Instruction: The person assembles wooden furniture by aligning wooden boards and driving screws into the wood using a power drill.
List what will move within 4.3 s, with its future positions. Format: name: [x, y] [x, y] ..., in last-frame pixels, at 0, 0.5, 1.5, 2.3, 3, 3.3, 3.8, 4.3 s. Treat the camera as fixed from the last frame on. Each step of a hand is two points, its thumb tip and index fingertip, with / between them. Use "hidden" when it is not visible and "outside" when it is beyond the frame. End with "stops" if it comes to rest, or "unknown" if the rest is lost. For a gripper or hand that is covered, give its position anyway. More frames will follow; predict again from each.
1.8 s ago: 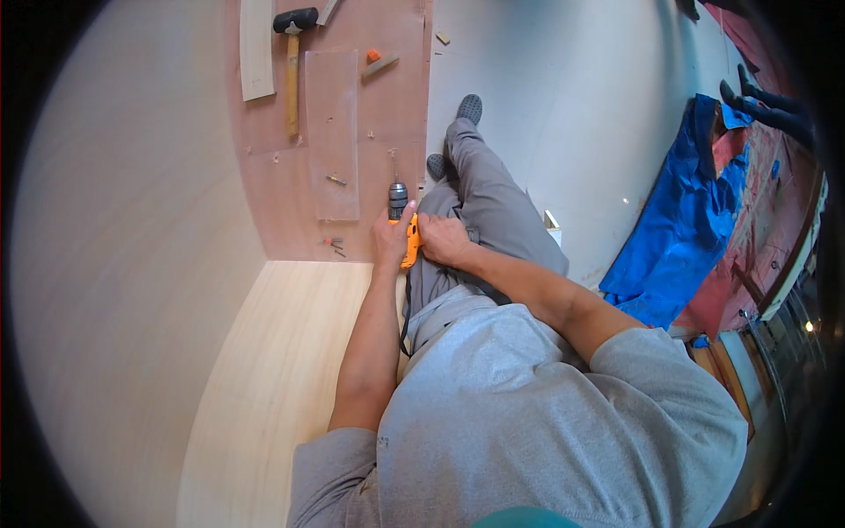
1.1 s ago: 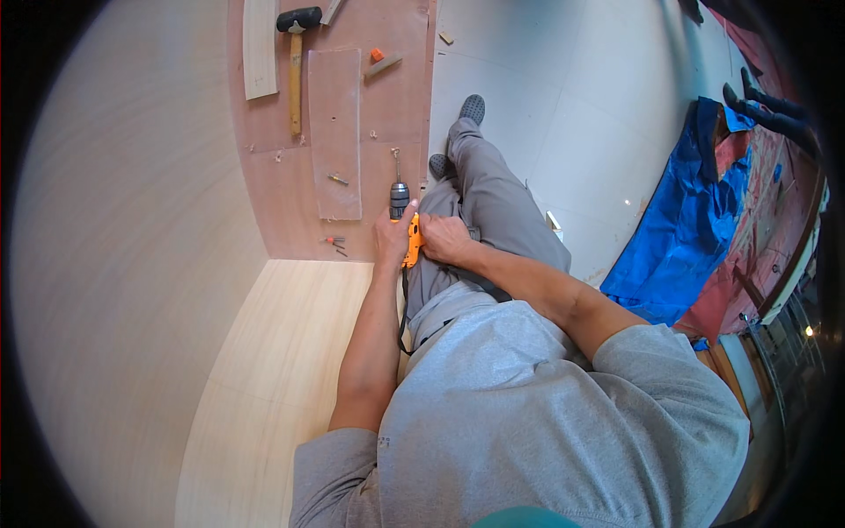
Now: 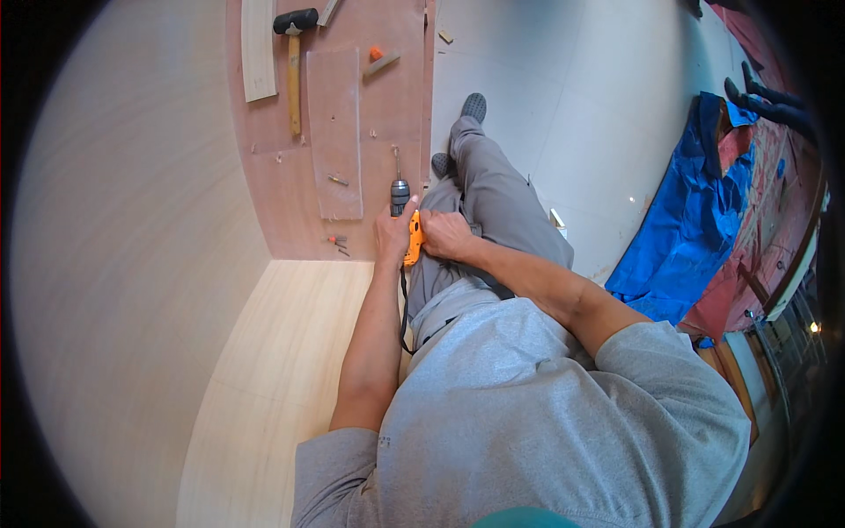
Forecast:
orange cordless drill: [409, 228] [410, 236] [417, 248] [457, 228] [487, 144] [464, 72] [433, 33] [429, 40]
left hand: [415, 199]/[409, 214] [406, 161]/[393, 185] [381, 140]/[389, 164] [343, 243]/[344, 247] [349, 185]/[347, 178] [366, 148]/[373, 141] [370, 132]/[374, 126] [390, 129]/[392, 123]
right hand: [427, 238]/[430, 222] [433, 240]/[434, 224] [445, 252]/[440, 236] [459, 249]/[455, 211] [479, 176]/[478, 165] [464, 105]/[465, 102] [443, 60]/[444, 61] [441, 63]/[441, 64]

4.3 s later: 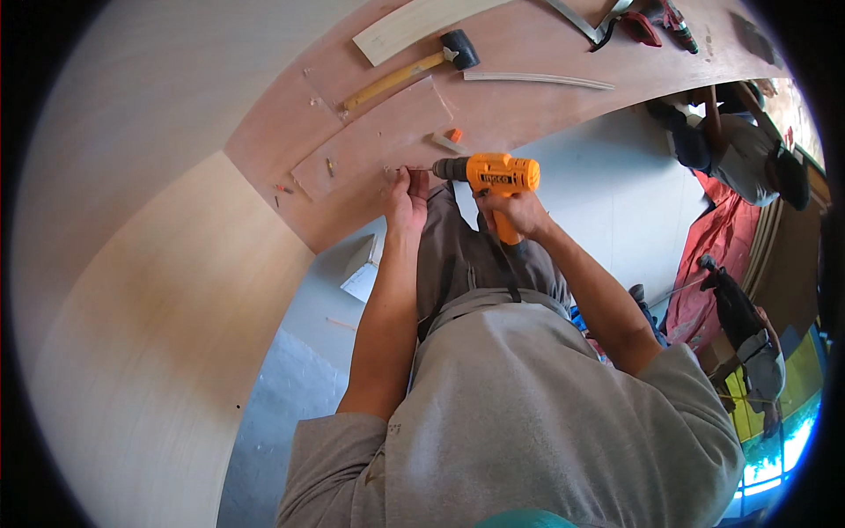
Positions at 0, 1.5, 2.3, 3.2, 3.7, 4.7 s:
orange cordless drill: [495, 181] [476, 149] [474, 145] [468, 143] [493, 166] [479, 196]
small dark screw: [407, 169] [389, 165] [389, 167] [390, 167] hidden hidden
left hand: [399, 168]/[405, 166] [383, 182]/[391, 199] [394, 183]/[390, 204] [394, 177]/[389, 200] [390, 170]/[385, 198] [394, 167]/[391, 188]
right hand: [481, 204]/[480, 200] [461, 174]/[464, 173] [460, 171]/[463, 168] [460, 168]/[458, 162] [478, 191]/[476, 185] [458, 219]/[458, 210]

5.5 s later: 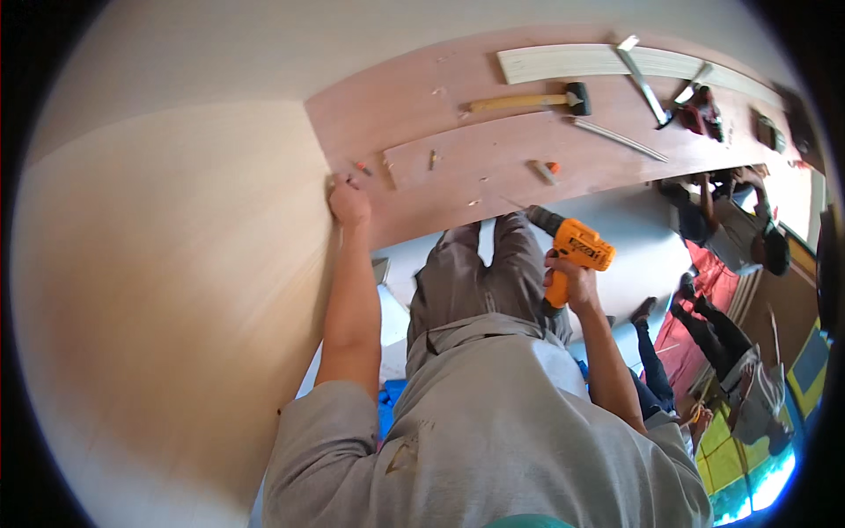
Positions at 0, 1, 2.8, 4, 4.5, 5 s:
orange cordless drill: [574, 247] [592, 207] [541, 54] [537, 54] [530, 52] [522, 47]
small dark screw: hidden [475, 165] [444, 69] [445, 56] stops
left hand: [352, 176]/[347, 175] [464, 163]/[471, 159] [435, 67]/[441, 69] [426, 80]/[410, 95] stops
right hand: [553, 262]/[553, 252] [573, 230]/[565, 214] [528, 69]/[524, 72] [524, 73]/[521, 73] [517, 69]/[518, 72] [512, 66]/[509, 67]

